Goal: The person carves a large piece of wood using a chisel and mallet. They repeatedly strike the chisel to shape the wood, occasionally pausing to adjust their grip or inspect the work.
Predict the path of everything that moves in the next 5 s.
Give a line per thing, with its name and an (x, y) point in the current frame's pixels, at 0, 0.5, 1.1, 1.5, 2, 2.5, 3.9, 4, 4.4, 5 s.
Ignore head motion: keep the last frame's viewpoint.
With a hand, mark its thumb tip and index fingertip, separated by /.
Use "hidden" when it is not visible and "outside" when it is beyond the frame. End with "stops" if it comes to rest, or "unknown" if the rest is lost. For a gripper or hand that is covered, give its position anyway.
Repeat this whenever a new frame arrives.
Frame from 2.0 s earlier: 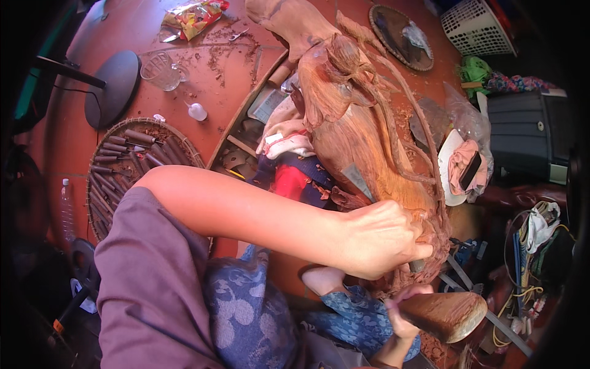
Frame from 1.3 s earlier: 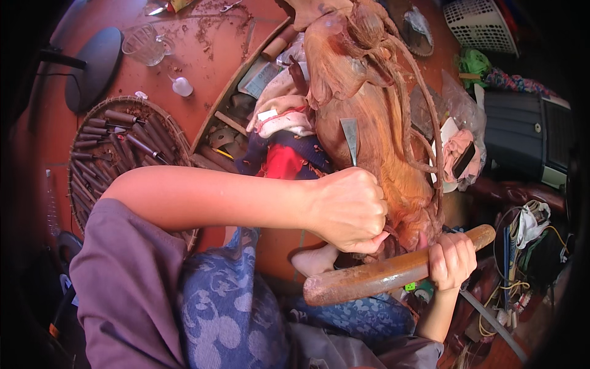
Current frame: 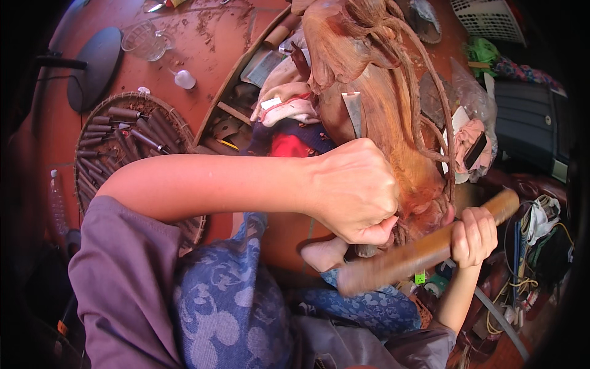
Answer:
wooden mallet: (429, 250) (429, 245) (432, 253) (436, 240) (431, 251) (434, 240) (410, 260) (411, 255) (414, 261) (412, 250)
flat chisel: (356, 120) (355, 115) (354, 112) (358, 110) (350, 128) (358, 107) (346, 135) (347, 134) (349, 131) (348, 125)
left hand: (379, 219)/(361, 205) (379, 217)/(363, 203) (380, 214)/(364, 200) (394, 210)/(376, 197) (403, 238)/(379, 216) (426, 220)/(393, 192) (370, 232)/(354, 212) (370, 232)/(355, 212) (369, 234)/(355, 214) (367, 228)/(351, 207)
right hand: (451, 203)/(462, 218) (455, 200)/(465, 213) (449, 201)/(462, 214) (459, 192)/(472, 206) (458, 202)/(469, 212) (460, 206)/(473, 198) (425, 216)/(439, 236) (430, 213)/(443, 232) (433, 214)/(443, 231) (443, 208)/(449, 224)

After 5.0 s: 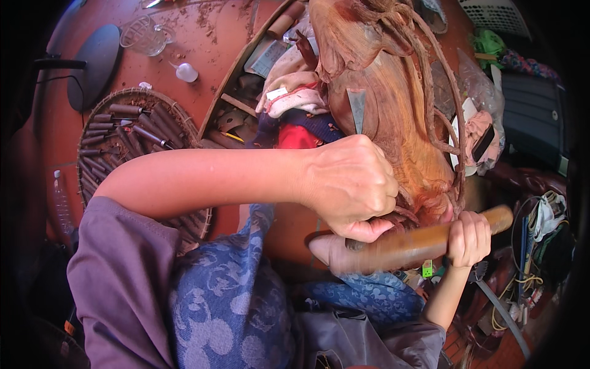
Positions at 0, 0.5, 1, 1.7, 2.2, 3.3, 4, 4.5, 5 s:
wooden mallet: (422, 244) (417, 243) (415, 242) (407, 258) (400, 256) (398, 258) (411, 253) (410, 245) (408, 243)
flat chisel: (358, 115) (358, 109) (356, 105) (355, 105) (354, 100) (358, 114) (350, 102) (349, 97) (354, 92)
left hand: (377, 221)/(362, 200) (374, 223)/(360, 200) (370, 219)/(355, 196) (357, 224)/(347, 195) (345, 223)/(335, 193) (371, 220)/(359, 202) (378, 216)/(355, 196) (369, 216)/(351, 191) (378, 212)/(357, 190)
right hand: (454, 202)/(459, 218) (446, 205)/(454, 220) (444, 203)/(452, 218) (431, 211)/(442, 229) (430, 210)/(439, 226) (424, 212)/(435, 230) (438, 200)/(448, 220) (437, 195)/(446, 214) (440, 193)/(451, 212)

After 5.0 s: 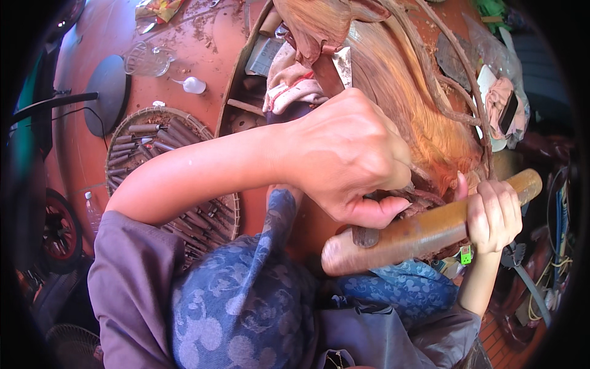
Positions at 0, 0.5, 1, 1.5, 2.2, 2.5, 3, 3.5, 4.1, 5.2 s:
wooden mallet: (433, 231) (398, 255) (434, 268) (429, 260) (424, 256) (411, 267) (410, 263) (405, 265) (411, 258) (409, 264)
flat chisel: (345, 72) (374, 175) (373, 113) (383, 100) (374, 89) (379, 105) (378, 101) (372, 97) (364, 91) (363, 89)
left hand: (392, 198)/(365, 177) (383, 209)/(364, 159) (472, 232)/(427, 199) (466, 211)/(436, 180) (472, 198)/(436, 177) (466, 224)/(433, 195) (452, 216)/(416, 194) (457, 210)/(418, 191) (451, 204)/(410, 182) (452, 207)/(411, 185)
right hand: (464, 171)/(477, 192) (427, 252)/(443, 247) (379, 261)/(394, 243) (383, 266)/(391, 237) (372, 240)/(385, 232) (361, 250)/(376, 239) (356, 253)/(371, 238) (353, 241)/(369, 234) (360, 238)/(373, 234) (358, 239)/(375, 234)

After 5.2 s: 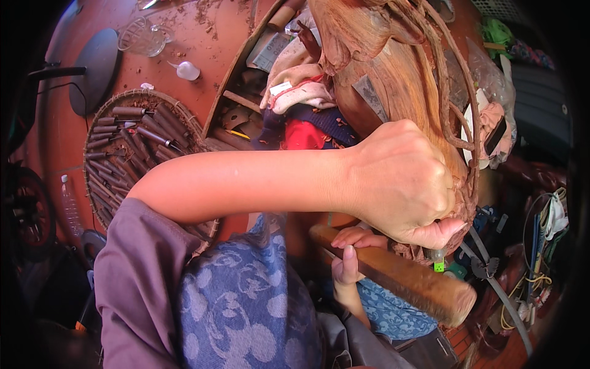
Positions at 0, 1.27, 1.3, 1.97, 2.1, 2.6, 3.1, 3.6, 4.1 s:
wooden mallet: (394, 273) (401, 271) (398, 275) (396, 270) (404, 262) (405, 272) (407, 276) (411, 275) (423, 262)
flat chisel: (373, 102) (375, 103) (374, 103) (368, 91) (367, 90) (372, 95) (374, 93) (372, 89) (374, 86)
left hand: (444, 225)/(407, 201) (450, 226)/(412, 202) (450, 226)/(413, 202) (451, 213)/(413, 190) (451, 213)/(414, 189) (457, 221)/(419, 197) (468, 213)/(427, 189) (477, 204)/(435, 185) (489, 194)/(443, 180)
right hand: (345, 246)/(361, 242) (350, 244)/(364, 242) (351, 245)/(366, 243) (348, 239)/(363, 237) (348, 238)/(363, 237) (350, 246)/(366, 241) (352, 252)/(369, 245) (356, 251)/(372, 244) (357, 245)/(375, 242)

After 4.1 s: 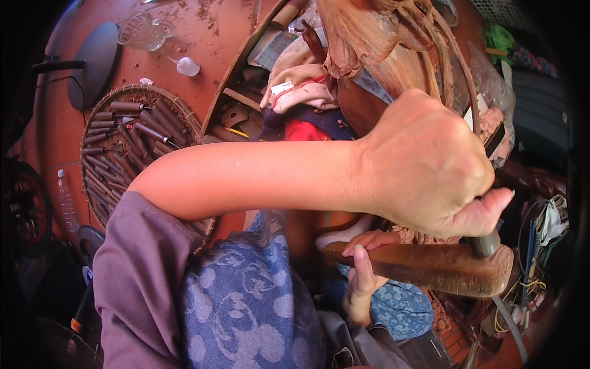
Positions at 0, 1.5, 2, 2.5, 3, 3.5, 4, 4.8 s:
wooden mallet: (419, 264) (401, 271) (399, 274) (391, 257) (416, 271) (488, 261) (434, 254) (424, 263)
flat chisel: (376, 89) (368, 94) (365, 91) (359, 89) (321, 183) (263, 217) (194, 248) hidden
left hand: (487, 201)/(442, 185) (455, 219)/(417, 193) (454, 213)/(416, 189) (447, 224)/(411, 187) (392, 263)/(380, 232) (347, 264)/(337, 237) (172, 224)/(167, 227) (175, 198)/(177, 199)
right hand: (354, 246)/(371, 243) (333, 248)/(353, 244) (342, 250)/(358, 244) (325, 242)/(341, 238) (375, 283)/(383, 265) (483, 282)/(503, 276) (438, 255)/(446, 254) (428, 267)/(437, 261)

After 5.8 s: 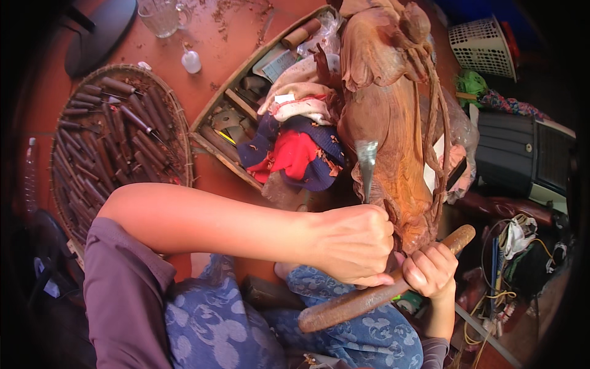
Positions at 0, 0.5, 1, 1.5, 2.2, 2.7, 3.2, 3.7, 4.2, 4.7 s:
wooden mallet: (387, 288) (390, 275) (413, 263) (416, 266) (418, 264) (415, 256) (403, 268) (395, 263) (397, 263) (398, 268)
wide curved gouge chisel: (367, 175) (373, 147) (367, 138) (364, 132) (363, 126) (362, 121) (350, 142) (353, 133) (351, 128) (347, 140)
left hand: (377, 281)/(362, 254) (382, 238)/(372, 224) (378, 235)/(367, 225) (375, 238)/(363, 224) (376, 235)/(362, 221) (377, 230)/(367, 216) (352, 245)/(348, 227) (345, 238)/(338, 222) (343, 231)/(337, 215) (349, 246)/(342, 230)
right hand: (401, 257)/(410, 263) (406, 239)/(412, 249) (431, 220)/(441, 234) (436, 218)/(447, 233) (439, 215)/(451, 227) (440, 211)/(451, 223) (423, 223)/(434, 238) stops

